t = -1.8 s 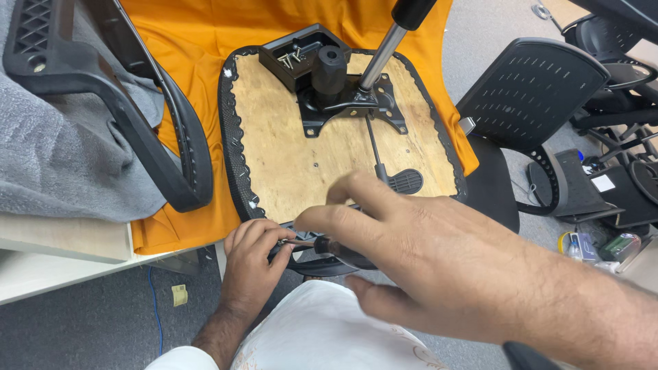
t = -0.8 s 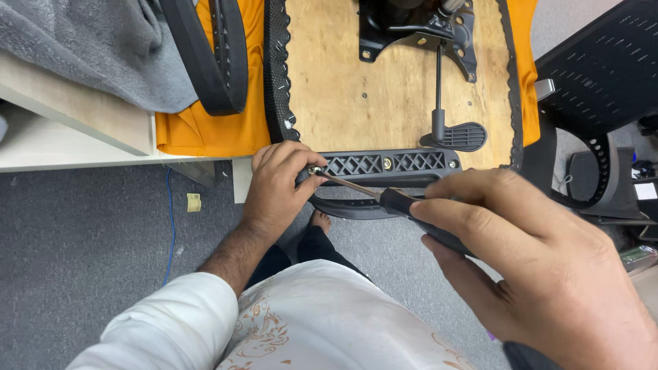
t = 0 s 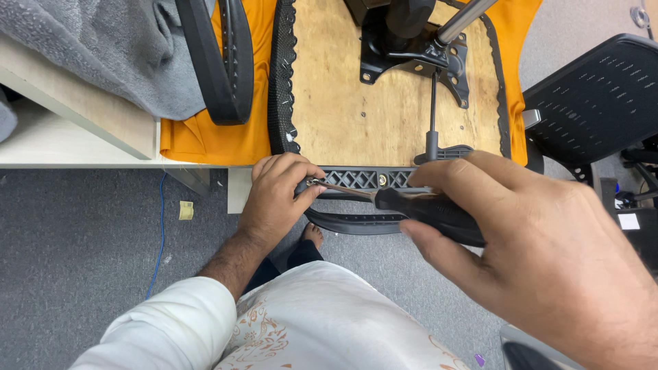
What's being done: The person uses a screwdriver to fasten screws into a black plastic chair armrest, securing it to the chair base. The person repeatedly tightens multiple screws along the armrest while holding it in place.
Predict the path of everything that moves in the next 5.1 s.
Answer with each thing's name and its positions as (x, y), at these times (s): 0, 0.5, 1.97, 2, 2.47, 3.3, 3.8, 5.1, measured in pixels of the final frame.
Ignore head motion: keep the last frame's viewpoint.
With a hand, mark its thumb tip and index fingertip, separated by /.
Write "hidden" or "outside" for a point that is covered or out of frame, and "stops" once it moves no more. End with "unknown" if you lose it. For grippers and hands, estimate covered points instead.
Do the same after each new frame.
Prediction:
black-handled screwdriver: (399, 201) (398, 201) (397, 216) (393, 214) (383, 208) (376, 208) (361, 180) (380, 194)
right hand: (418, 237)/(426, 183) (411, 233)/(421, 170) (421, 259)/(420, 208) (420, 260)/(415, 208) (417, 258)/(406, 213) (391, 255)/(394, 211) (409, 241)/(376, 190) (392, 246)/(396, 222)

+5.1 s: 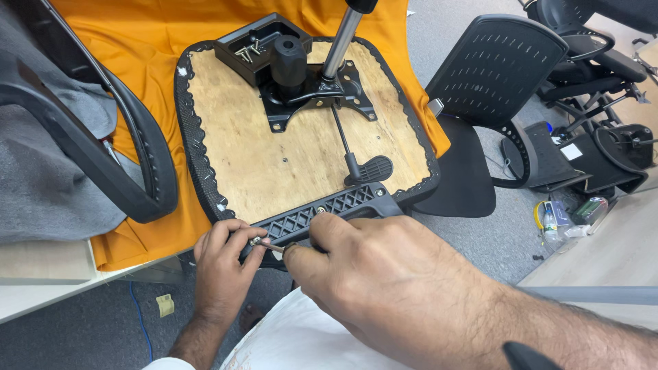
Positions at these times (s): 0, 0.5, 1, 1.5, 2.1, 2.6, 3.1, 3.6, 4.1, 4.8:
black-handled screwdriver: (290, 250) (293, 246) (294, 254) (281, 247) (284, 246) (305, 244) (273, 246) (297, 252) (341, 254) (346, 243)
right hand: (313, 292)/(312, 268) (336, 290)/(316, 264) (351, 287)/(334, 267) (355, 286)/(314, 262) (340, 276)/(327, 261) (337, 280)/(279, 240) (330, 277)/(308, 253) (311, 278)/(302, 258) (361, 264)/(350, 242) (377, 260)/(368, 243)

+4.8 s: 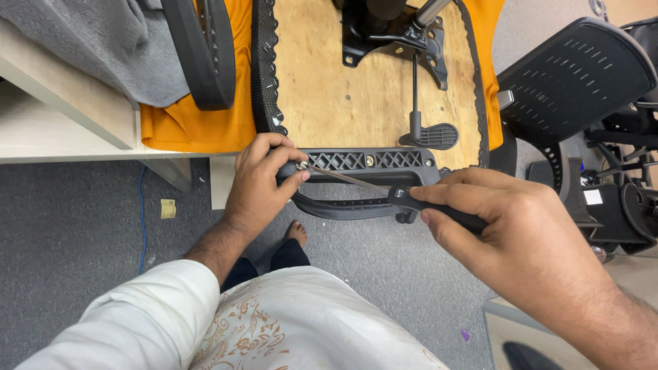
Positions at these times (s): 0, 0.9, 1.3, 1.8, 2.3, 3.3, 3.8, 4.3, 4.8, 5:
black-handled screwdriver: (403, 197) (394, 197) (370, 197) (356, 185) (378, 178) (354, 172) (369, 176) (354, 179) (364, 173) (361, 178)
silver screw: (302, 165) (300, 166) hidden hidden hidden hidden hidden hidden (288, 168) (288, 169)
right hand: (433, 222)/(425, 205) (422, 221)/(413, 204) (413, 242)/(377, 204) (383, 225)/(369, 212) (403, 209)/(387, 164) (389, 220)/(389, 206) (391, 205)/(378, 181) (368, 204)/(367, 199) (402, 220)/(372, 197) (390, 197)/(369, 186)

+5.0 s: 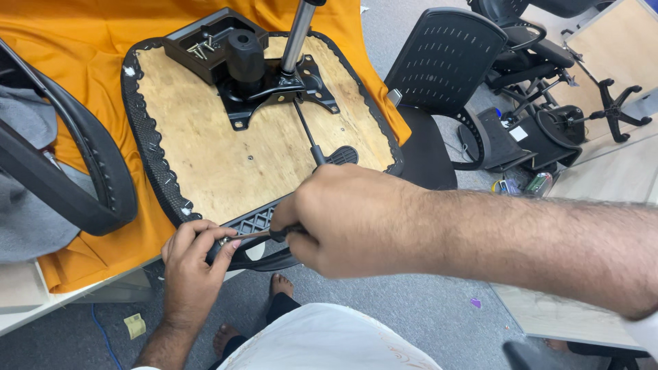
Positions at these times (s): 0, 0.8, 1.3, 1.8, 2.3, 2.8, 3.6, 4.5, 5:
black-handled screwdriver: (278, 233) (266, 239) (257, 243) (254, 248) (255, 249) (254, 249) (243, 252) (255, 251) (249, 248)
right hand: (308, 240)/(290, 234) (292, 250)/(271, 223) (284, 267)/(255, 229) (271, 268)/(257, 233) (282, 270)/(254, 232) (270, 252)/(225, 224) (295, 309)/(262, 276) (269, 273)/(281, 238) (265, 271)/(250, 237)

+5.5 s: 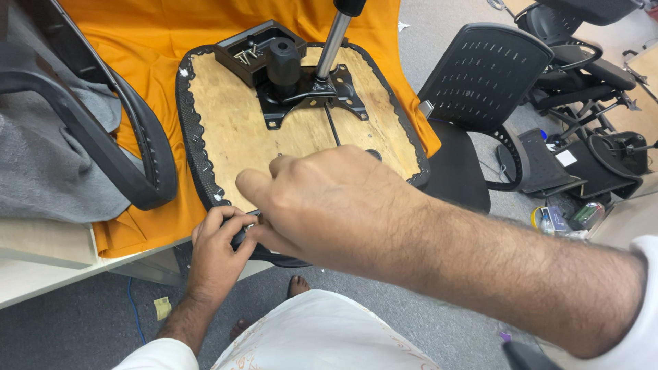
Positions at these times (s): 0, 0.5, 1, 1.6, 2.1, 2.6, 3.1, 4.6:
black-handled screwdriver: (261, 220) (267, 203) hidden hidden (352, 172) (333, 194) (309, 207) (255, 237)
left hand: (257, 233)/(254, 220) (258, 233)/(253, 220) (257, 233)/(254, 216) (263, 235)/(249, 218) (252, 234)/(243, 232) (241, 238)/(233, 218) (249, 237)/(247, 224) (249, 239)/(243, 226)
right hand: (264, 235)/(272, 198) (260, 220)/(244, 178) (248, 232)/(254, 199) (271, 247)/(269, 218) (381, 164)/(384, 143) (358, 195)/(361, 171) (348, 224)/(335, 206) (266, 265)/(246, 224)

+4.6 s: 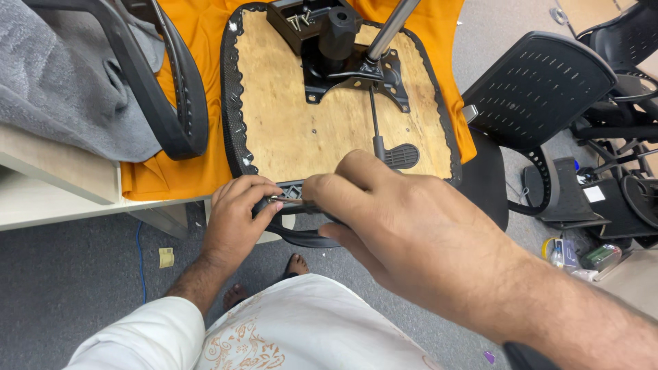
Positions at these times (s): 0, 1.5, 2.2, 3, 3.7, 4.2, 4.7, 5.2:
black-handled screwdriver: (313, 205) (321, 200) (419, 198) (424, 178) (452, 72) (438, 183) (423, 175) (422, 163)
left hand: (280, 206)/(276, 192) (285, 207)/(284, 194) (292, 207)/(283, 204) (290, 204)/(285, 187) (289, 203)/(281, 191) (291, 219)/(278, 206) (293, 221)/(285, 200) (291, 210)/(292, 180)
right hand: (319, 234)/(306, 190) (331, 231)/(342, 190) (446, 207)/(452, 185) (455, 177)/(454, 163) (533, 52)/(508, 54) (461, 150)/(466, 128) (431, 163)/(434, 139) (413, 170)/(419, 147)

